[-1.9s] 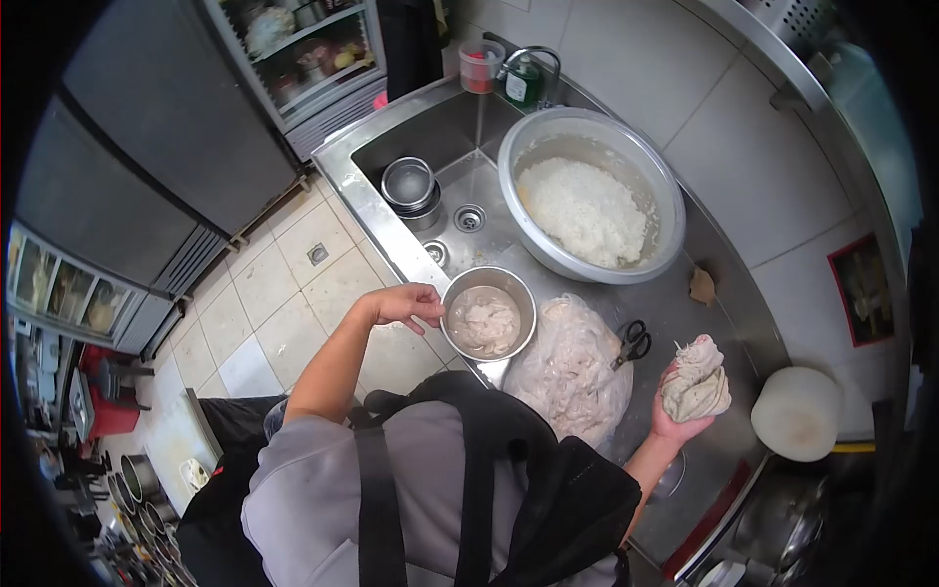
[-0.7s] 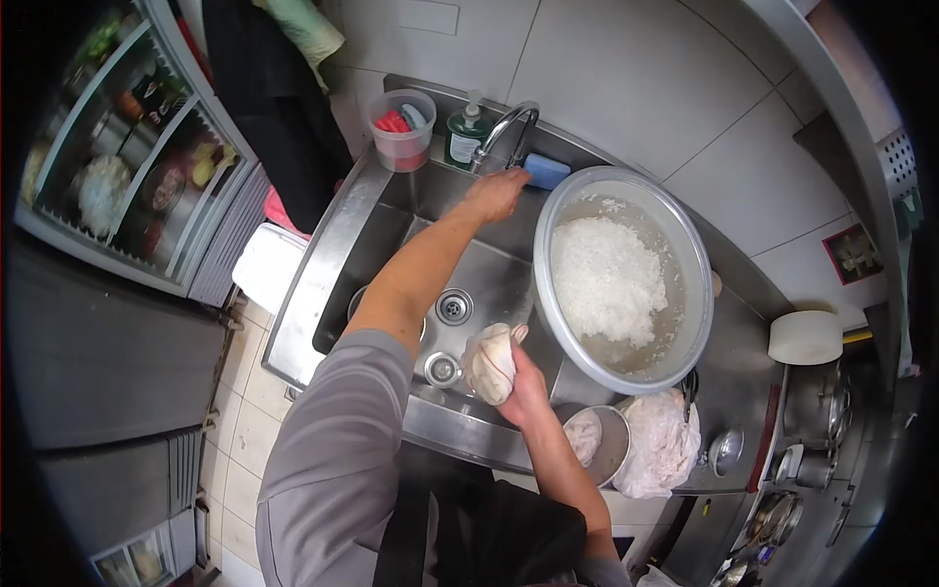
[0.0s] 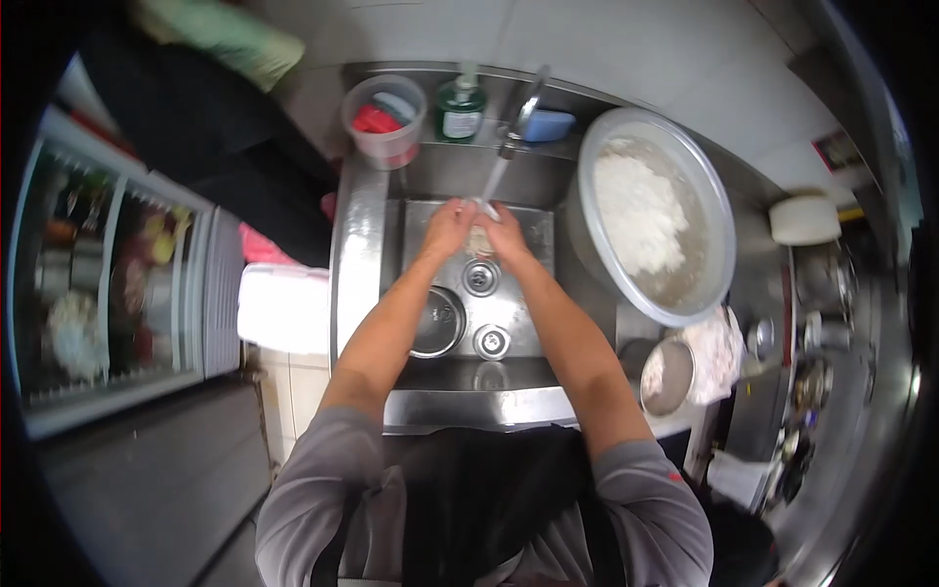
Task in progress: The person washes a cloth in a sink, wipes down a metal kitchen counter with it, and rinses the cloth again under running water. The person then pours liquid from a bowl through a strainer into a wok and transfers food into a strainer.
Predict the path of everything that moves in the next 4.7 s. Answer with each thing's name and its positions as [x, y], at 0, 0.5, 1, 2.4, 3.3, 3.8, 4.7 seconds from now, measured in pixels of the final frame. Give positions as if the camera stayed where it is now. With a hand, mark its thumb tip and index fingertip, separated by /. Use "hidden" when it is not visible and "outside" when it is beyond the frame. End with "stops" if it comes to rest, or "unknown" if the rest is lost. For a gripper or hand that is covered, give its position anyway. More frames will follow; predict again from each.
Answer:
white cloth: [478, 223] [472, 216] [467, 221] [480, 226] [479, 209] [471, 244] [447, 159]
left hand: [473, 206]/[460, 204] [481, 190]/[471, 181] [488, 207]/[481, 203] [486, 185]/[488, 195] [481, 164]/[490, 158] [473, 187]/[476, 197] [430, 150]/[441, 130]
right hand: [475, 215]/[481, 212] [496, 213]/[501, 200] [491, 189]/[492, 187] [490, 232]/[499, 218] [496, 236]/[499, 233] [484, 199]/[488, 205] [445, 61]/[451, 78]

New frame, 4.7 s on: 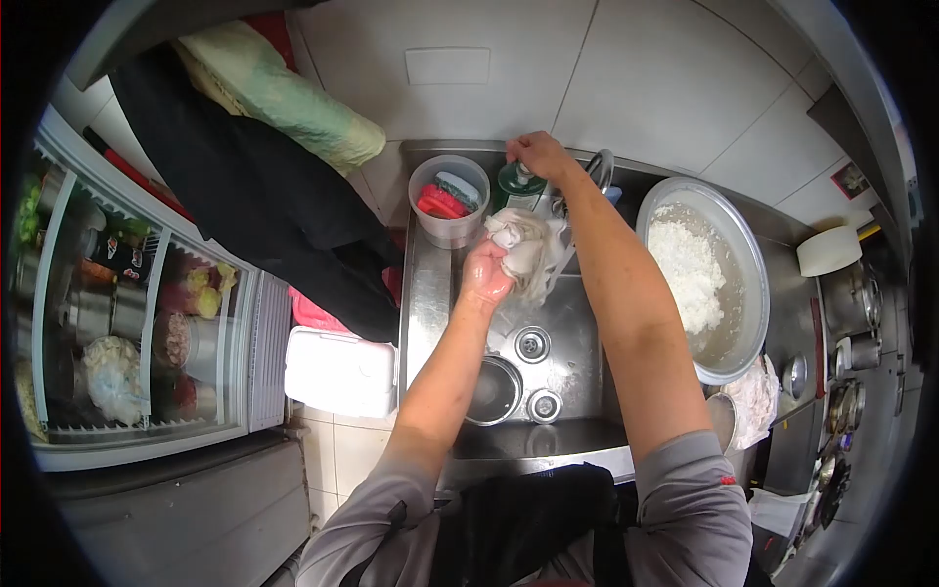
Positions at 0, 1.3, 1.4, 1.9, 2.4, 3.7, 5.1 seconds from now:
white cloth: [518, 245] [520, 237] [522, 244] [524, 245] [506, 269] [532, 361] [519, 362]
left hand: [502, 237]/[511, 216] [497, 214]/[522, 210] [496, 213]/[521, 212] [509, 212]/[529, 217] [519, 252]/[523, 237] [539, 343]/[531, 341] [518, 334]/[530, 343]
right hand: [508, 143]/[513, 160] [527, 141]/[519, 159] [532, 136]/[514, 154] [523, 139]/[528, 152] [491, 290]/[484, 284] [543, 364]/[552, 344] [518, 348]/[524, 351]

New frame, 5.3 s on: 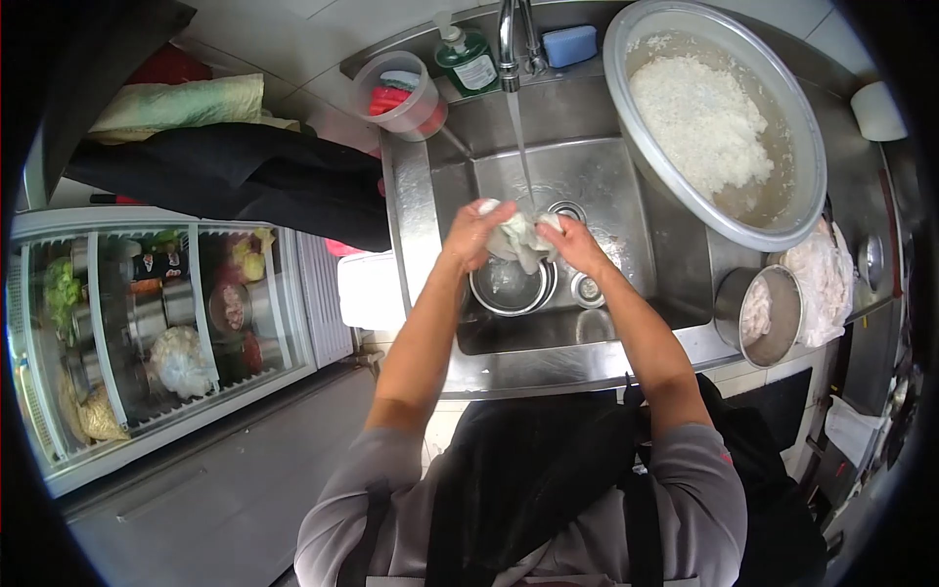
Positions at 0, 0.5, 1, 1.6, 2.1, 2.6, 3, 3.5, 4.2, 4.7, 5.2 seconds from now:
white cloth: [518, 236] [499, 214] [523, 222] [507, 184] [524, 191] [492, 195] [518, 168] [522, 194] [515, 170] [538, 214] [530, 203]
left hand: [508, 201]/[510, 205] [469, 186]/[491, 185] [525, 206]/[531, 212] [499, 189]/[485, 161] [512, 163]/[516, 168] [481, 157]/[508, 158] [497, 151]/[518, 154] [518, 193]/[506, 175] [497, 116]/[509, 119] [489, 175]/[519, 175] [524, 199]/[517, 182]
right hand: [540, 230]/[537, 228] [505, 244]/[509, 221] [515, 185]/[528, 182] [543, 190]/[537, 172] [545, 192]/[542, 181] [472, 202]/[476, 191] [507, 167]/[516, 164] [529, 178]/[532, 173] [535, 215]/[542, 211] [469, 213]/[488, 211] [504, 179]/[512, 174]

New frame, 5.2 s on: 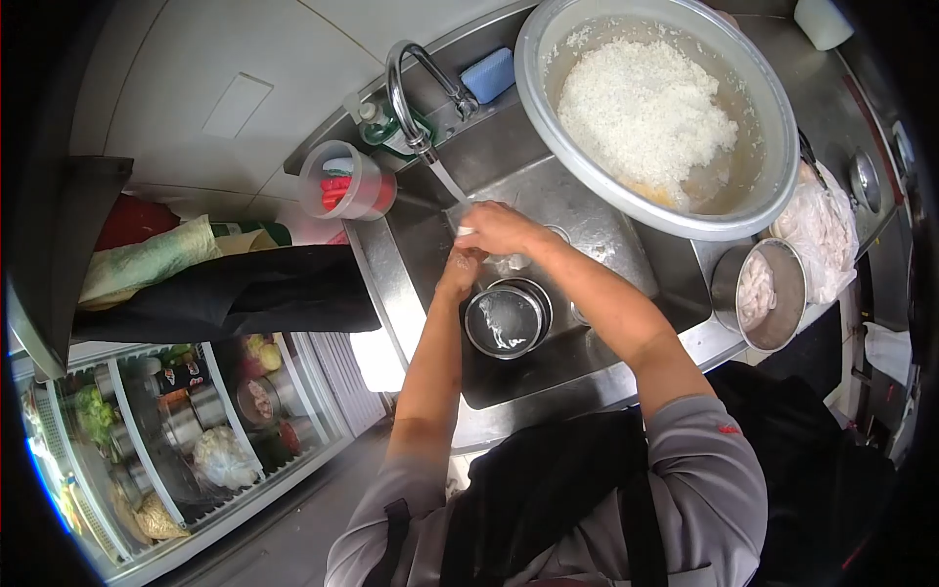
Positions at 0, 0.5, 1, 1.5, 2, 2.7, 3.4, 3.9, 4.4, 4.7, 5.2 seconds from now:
white cloth: [496, 252] [489, 241] [487, 229] [485, 220] [483, 214] [480, 234] [459, 285] [405, 288] [378, 279] [389, 243] [373, 191]
chrome faucet handle: [465, 106] [465, 106] [465, 106] [465, 106] [465, 106] [465, 106] [465, 106] [458, 119] [444, 112] stops
left hand: [490, 249]/[481, 231] [483, 219]/[474, 218] [470, 197]/[474, 193] [491, 191]/[474, 163] [464, 180]/[472, 184] [480, 189]/[471, 174] [452, 238]/[454, 251] [383, 243]/[385, 255] [351, 236]/[356, 243] [344, 247]/[360, 226] [339, 209]/[352, 174]
right hand: [460, 241]/[468, 231] [502, 202]/[486, 216] [485, 181]/[468, 188] [468, 247]/[468, 233] [480, 230]/[491, 204] [459, 245]/[461, 236] [517, 236]/[517, 225] [459, 140]/[454, 124] [475, 153]/[484, 135] [401, 226]/[405, 209] [330, 84]/[352, 84]

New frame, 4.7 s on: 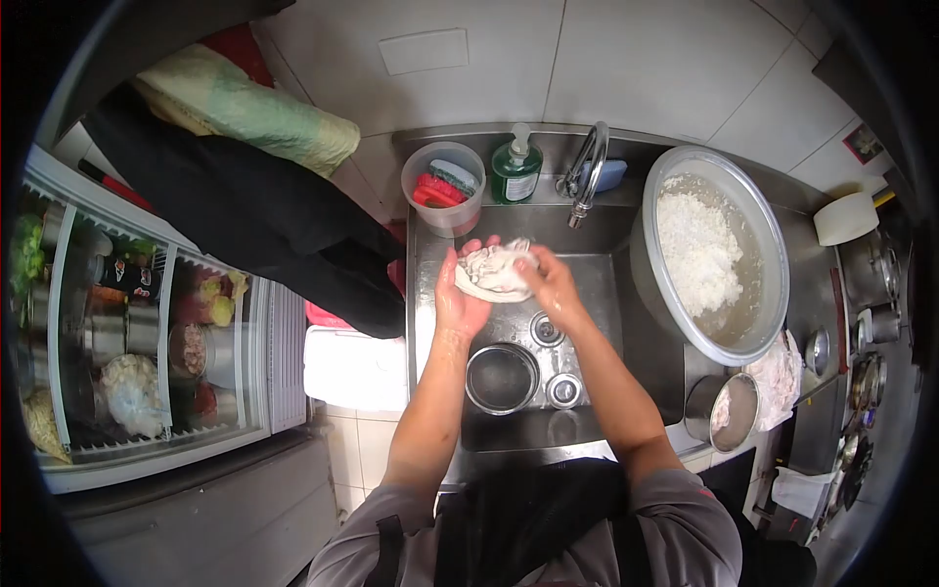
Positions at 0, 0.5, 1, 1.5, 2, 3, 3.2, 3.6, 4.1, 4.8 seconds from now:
white cloth: [494, 270] [508, 219] [508, 200] [505, 209] [489, 288] [684, 475] [697, 467] [728, 455] [737, 443] [753, 455]
steel pot of raw meat: [726, 411] [726, 411] [726, 411] [726, 411] [726, 411] [726, 411] [726, 411] [726, 411] [724, 402] [755, 403]
left hand: [447, 250]/[476, 241] [460, 213]/[496, 192] [473, 197]/[501, 175] [466, 200]/[492, 183] [456, 261]/[496, 254] [682, 452]/[668, 446] [653, 410]/[635, 400] [727, 400]/[717, 403] [712, 406]/[710, 404] [746, 415]/[739, 415]
right hand: [518, 262]/[516, 249] [516, 104]/[523, 115] [515, 129]/[517, 142] [515, 123]/[517, 137] [507, 260]/[539, 224] [687, 473]/[682, 465] [700, 460]/[697, 456] [731, 448]/[728, 445] [739, 438]/[735, 435] [750, 452]/[748, 448]

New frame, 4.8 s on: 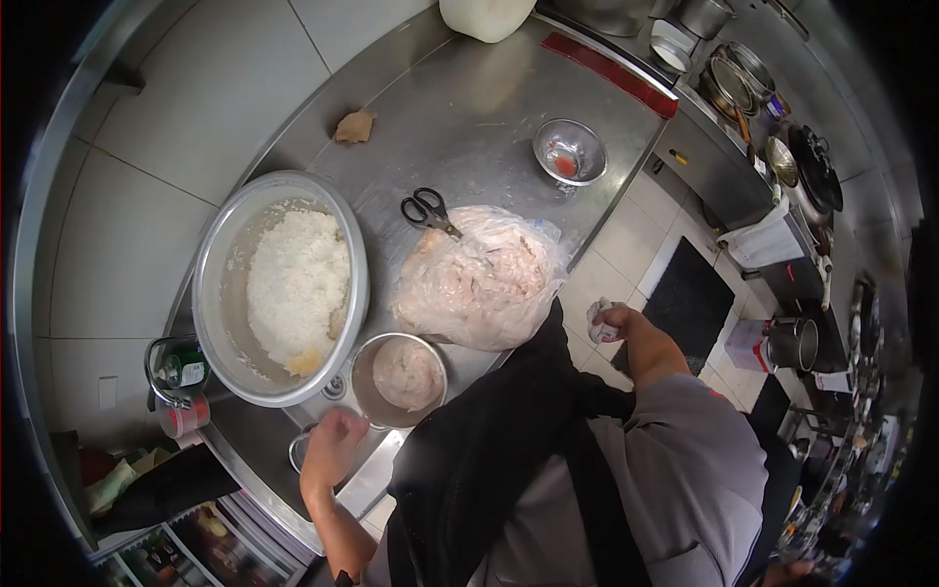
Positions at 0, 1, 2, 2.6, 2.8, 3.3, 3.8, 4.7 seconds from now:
white cloth: [605, 320] [728, 266] [843, 304] [850, 261] [843, 260] [844, 247] [843, 235] [845, 260]
left hand: [364, 423]/[351, 431] [689, 207]/[677, 205] [822, 256]/[818, 253] [825, 236]/[817, 232] [820, 237]/[813, 236] [816, 245]/[810, 244] [810, 246]/[805, 246] [801, 245]/[794, 246]
right hand: [593, 324]/[593, 318] [731, 259]/[724, 259] [844, 307]/[842, 303] [847, 264]/[851, 267] [840, 251]/[844, 256] [840, 252]/[842, 244] [840, 235]/[841, 229] [842, 261]/[845, 256]

